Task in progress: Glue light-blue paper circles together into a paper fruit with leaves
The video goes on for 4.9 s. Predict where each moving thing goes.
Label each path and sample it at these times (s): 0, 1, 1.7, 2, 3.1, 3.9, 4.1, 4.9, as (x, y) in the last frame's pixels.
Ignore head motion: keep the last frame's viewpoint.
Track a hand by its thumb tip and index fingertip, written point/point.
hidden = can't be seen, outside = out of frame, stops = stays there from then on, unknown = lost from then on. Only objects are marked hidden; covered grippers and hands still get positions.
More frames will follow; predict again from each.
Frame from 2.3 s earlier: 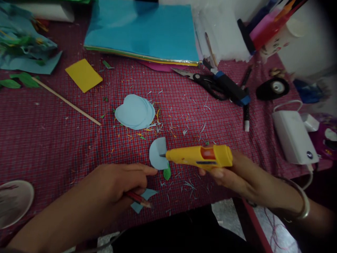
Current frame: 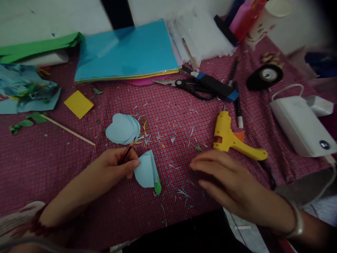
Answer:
red pencil: (126, 154) (129, 153) (132, 153) (132, 153) (160, 195) (93, 142) (89, 141) (66, 150)
light-blue paper fruit with green leaf: (154, 169) (154, 169) (154, 169) (154, 169) (148, 163) (144, 172) stops
light-blue paper circle: (144, 171) (146, 169) (147, 168) (147, 168) (147, 163) hidden hidden hidden
stack of light-blue paper circles: (123, 129) (123, 129) (123, 129) (123, 129) (123, 129) (118, 129) (118, 129) (96, 145)
left hand: (142, 161)/(133, 171) (143, 159)/(136, 170) (143, 158)/(137, 170) (143, 159)/(138, 170) (142, 192)/(153, 193) (95, 145)/(98, 149) (92, 144)/(96, 149) (92, 142)/(100, 147)
right hand: (203, 180)/(191, 166) (174, 181)/(166, 185) (176, 184)/(167, 188) (175, 186)/(164, 187) (168, 187)/(153, 177) (122, 141)/(117, 129) (114, 147)/(116, 127) outside

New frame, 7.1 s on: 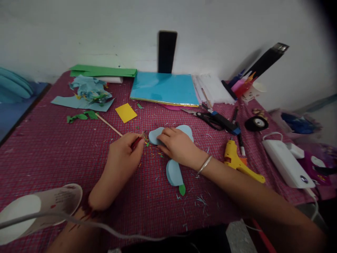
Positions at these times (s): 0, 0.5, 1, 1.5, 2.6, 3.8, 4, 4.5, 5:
red pencil: (136, 142) (141, 143) (135, 137) (125, 137) (147, 159) (148, 153) (150, 155) (152, 156) (153, 157)
light-blue apple-shaped paper cutout: (156, 136) (155, 140) (157, 142) (157, 142) (143, 131) (111, 127) stops
light-blue paper circle: hidden hidden (158, 143) (197, 114) hidden hidden hidden hidden hidden
left hand: (144, 140)/(145, 143) (147, 142)/(147, 148) (145, 132)/(149, 133) (146, 137)/(146, 133) (150, 152)/(156, 154) (155, 150)/(154, 156) (156, 153)/(156, 158) (156, 156)/(157, 160) (158, 156)/(158, 161)
right hand: (158, 146)/(159, 144) (157, 144)/(163, 148) (162, 144)/(171, 149) (199, 121)/(201, 128) (145, 125)/(147, 127) (186, 137)/(186, 131) (186, 133)/(186, 129) stops

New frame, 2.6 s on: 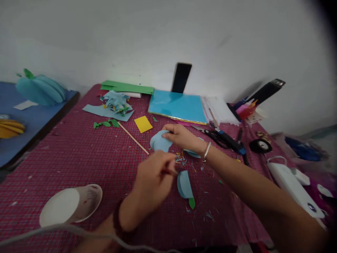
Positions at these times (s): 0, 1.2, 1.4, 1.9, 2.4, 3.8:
red pencil: (168, 167) (164, 163) (166, 165) (167, 166) (168, 167) (173, 193)
light-blue apple-shaped paper cutout: (161, 142) (131, 135) stops
light-blue paper circle: hidden (193, 145) (194, 144) (193, 145) (193, 145) (176, 166)
left hand: (172, 162)/(176, 164) (171, 161)/(169, 166) (172, 164)/(171, 168) (171, 166)/(171, 170) (173, 166)/(172, 171) (177, 161)/(178, 171)
right hand: (163, 136)/(164, 138) (196, 151)/(196, 146) (197, 148)/(197, 144) (199, 148)/(199, 145) (198, 147)/(198, 146) (186, 171)/(180, 170)

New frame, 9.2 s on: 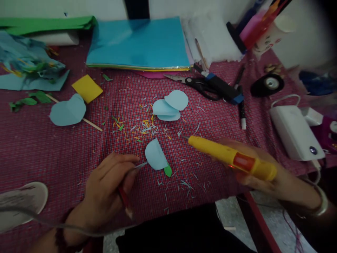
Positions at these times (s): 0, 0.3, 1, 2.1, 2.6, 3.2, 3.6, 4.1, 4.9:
yellow hot glue gun: (234, 159) (198, 158) (185, 150) (195, 169) (225, 138) (226, 135) stops
red pencil: (125, 201) (147, 208) (149, 209) (144, 204) (91, 166) (118, 146) (123, 140) (131, 136) (133, 139)
light-blue paper circle: (139, 166) (153, 179) (154, 179) (151, 178) (135, 162) (151, 164) (152, 158) (154, 156) (156, 156)
left hand: (136, 171)/(140, 173) (140, 180)/(150, 180) (140, 182)/(149, 181) (145, 178)/(150, 180) (130, 167)/(130, 158) (150, 151)/(142, 163) (149, 150)/(140, 154) (152, 148)/(144, 150) (153, 148)/(146, 152)
right hand: (231, 179)/(219, 157) (204, 182)/(193, 165) (190, 167)/(189, 163) (201, 192)/(196, 177) (230, 148)/(228, 132) (196, 172)/(188, 176) (179, 164)/(173, 165) (176, 166)/(170, 167) (176, 167)/(166, 167)

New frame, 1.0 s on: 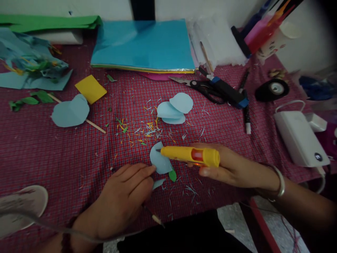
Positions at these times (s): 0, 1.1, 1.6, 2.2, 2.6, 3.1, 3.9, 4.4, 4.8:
yellow hot glue gun: (192, 155) (203, 175) (231, 142) (232, 140) stops
red pencil: (154, 216) (149, 210) (97, 172) (124, 150) (128, 144) (136, 139) (138, 143) (143, 142) (146, 143)
light-blue paper circle: (158, 184) (156, 182) (141, 167) (157, 169) (157, 162) (159, 160) (160, 160) (161, 159) (163, 157)
left hand: (144, 187)/(153, 186) (149, 183)/(154, 185) (136, 172)/(135, 162) (156, 156)/(147, 167) (154, 154)/(144, 157) (157, 152)/(149, 154) (158, 152)/(151, 156) (158, 150)/(153, 155) (160, 149)/(156, 154)
right hand: (198, 174)/(195, 169) (209, 200)/(203, 183) (235, 153)/(234, 137) (205, 180)/(195, 182) (184, 170)/(178, 170) (181, 171)/(175, 172) stops

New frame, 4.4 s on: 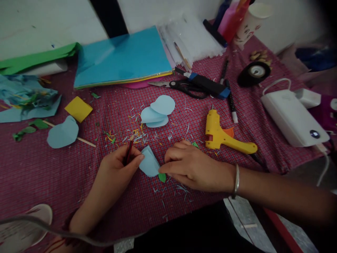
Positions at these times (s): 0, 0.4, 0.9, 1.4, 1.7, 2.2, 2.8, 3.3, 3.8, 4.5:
red pencil: (129, 150) (131, 150) (132, 150) (134, 148) (133, 149) (123, 144) (93, 154) (98, 158) (98, 157) (98, 173)
light-blue paper circle: (163, 105) (163, 105) (163, 105) (163, 105) (163, 105) (163, 105) (135, 139) (128, 148) (134, 144) (130, 182)
left hand: (144, 155)/(141, 160) (145, 154)/(143, 159) (146, 153)/(145, 157) (143, 149)/(143, 153) (143, 150)/(142, 155) (134, 148)/(135, 154) (114, 156)/(108, 128) (122, 163)/(113, 160) (120, 152)/(112, 148) (127, 176)/(130, 177)
right hand: (168, 173)/(160, 174) (169, 174)/(162, 175) (167, 174)/(160, 174) (163, 176)/(150, 164) (163, 177)/(151, 163) (174, 134)/(166, 124) (131, 136)/(138, 142) (129, 162)/(133, 156) (138, 151)/(133, 140) (216, 148)/(220, 122)

